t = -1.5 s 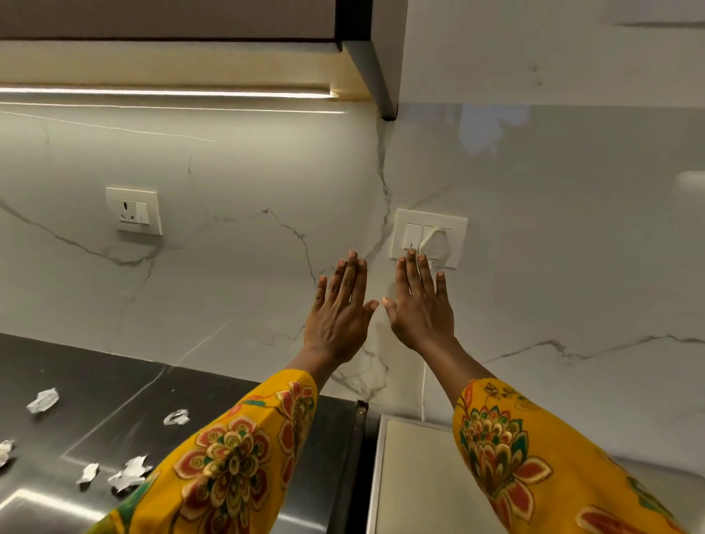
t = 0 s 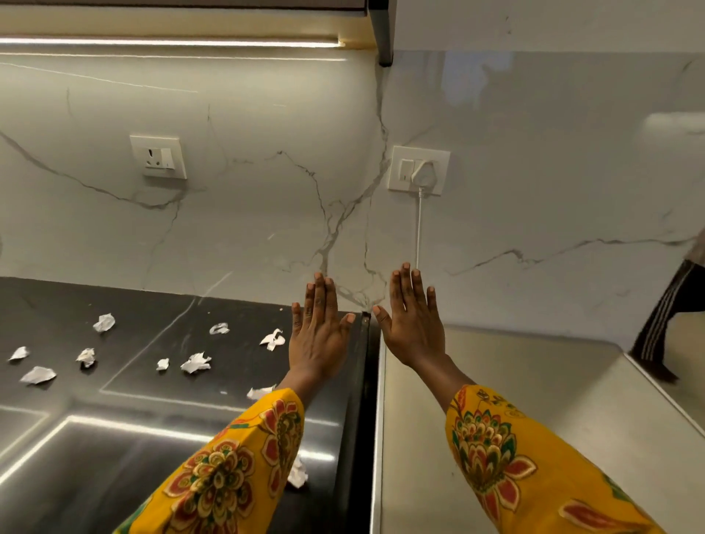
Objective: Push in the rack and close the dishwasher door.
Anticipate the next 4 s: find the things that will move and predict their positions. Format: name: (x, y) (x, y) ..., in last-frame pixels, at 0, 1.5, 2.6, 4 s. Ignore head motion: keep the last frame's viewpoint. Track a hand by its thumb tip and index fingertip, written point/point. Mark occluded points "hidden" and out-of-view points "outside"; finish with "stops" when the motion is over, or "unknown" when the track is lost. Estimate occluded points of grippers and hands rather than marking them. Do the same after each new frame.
left hand: (352, 315)/(327, 278) outside outside outside
right hand: (378, 305)/(399, 269) outside outside outside

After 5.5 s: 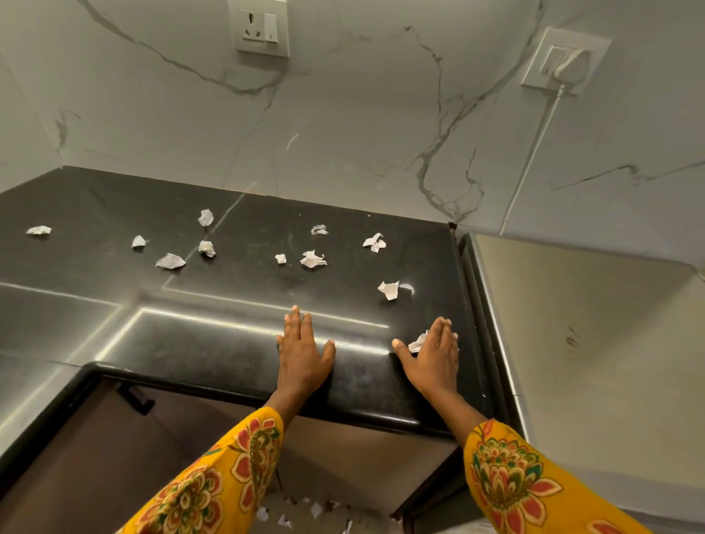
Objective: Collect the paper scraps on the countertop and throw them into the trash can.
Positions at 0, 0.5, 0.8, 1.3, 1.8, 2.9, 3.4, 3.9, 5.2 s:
first bunch of crumpled white paper scraps: (313, 260) (313, 260) (313, 260) (313, 260) (310, 255) (302, 253) (306, 249) hidden (280, 248)
left hand: (329, 338)/(303, 309) (309, 314)/(286, 288) (308, 286)/(275, 262) (320, 260)/(279, 237) (314, 248)/(285, 234) (291, 244)/(289, 239) (289, 243)/(289, 238) (305, 249)/(292, 236) (262, 234)/(274, 235)
right hand: (396, 340)/(443, 318) (363, 306)/(402, 284) (355, 278)/(389, 256) (355, 240)/(374, 223) (311, 226)/(310, 223) (301, 257)/(303, 234) (308, 242)/(310, 234) (311, 231)/(305, 236) (272, 236)/(270, 234)

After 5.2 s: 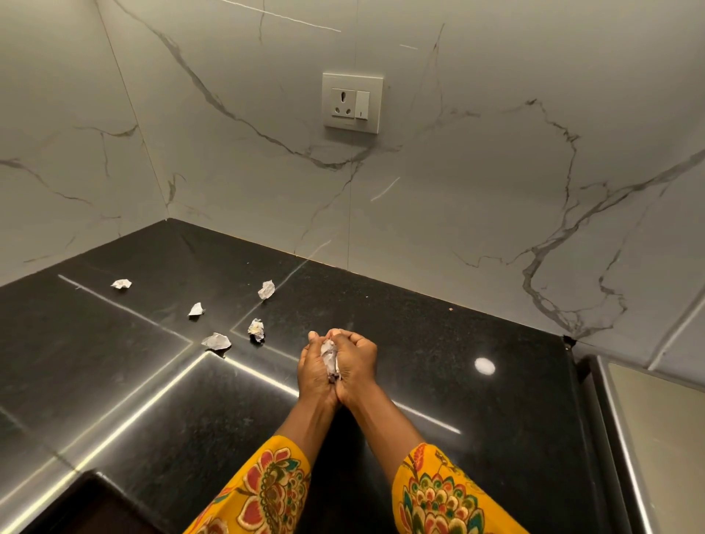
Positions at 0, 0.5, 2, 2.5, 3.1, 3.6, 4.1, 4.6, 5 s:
first bunch of crumpled white paper scraps: (329, 358) (287, 407) outside outside outside outside hidden hidden hidden
left hand: (314, 332)/(327, 337) (278, 373)/(295, 374) outside outside unknown
right hand: (323, 339)/(320, 339) (291, 377)/(280, 381) outside outside unknown

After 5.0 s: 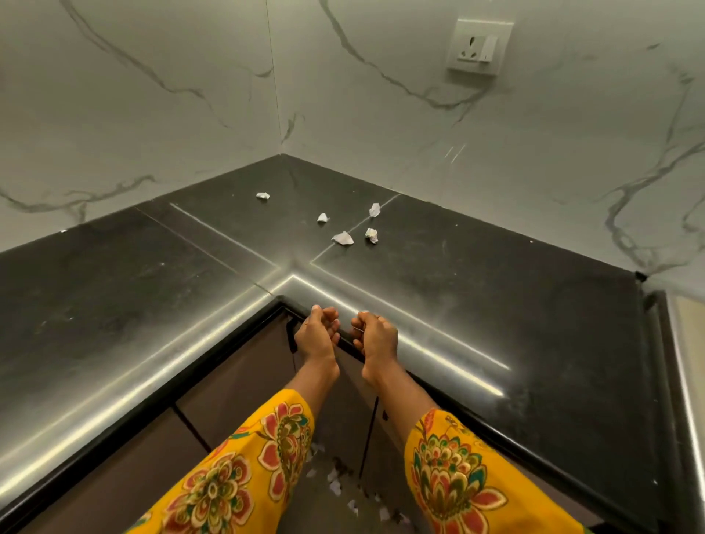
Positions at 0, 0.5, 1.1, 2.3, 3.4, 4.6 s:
second bunch of crumpled white paper scraps: (371, 236) (371, 236) (371, 236) (356, 215) (374, 227) (368, 347)
left hand: (319, 309)/(336, 310) (342, 258)/(343, 258) (340, 209)/(327, 206) (344, 190)/(352, 201) (364, 208)/(373, 213) (358, 327)/(363, 324)
right hand: (362, 316)/(355, 319) (349, 282)/(366, 266) (340, 231)/(361, 207) (367, 190)/(370, 199) (379, 213)/(365, 210) (370, 324)/(361, 323)

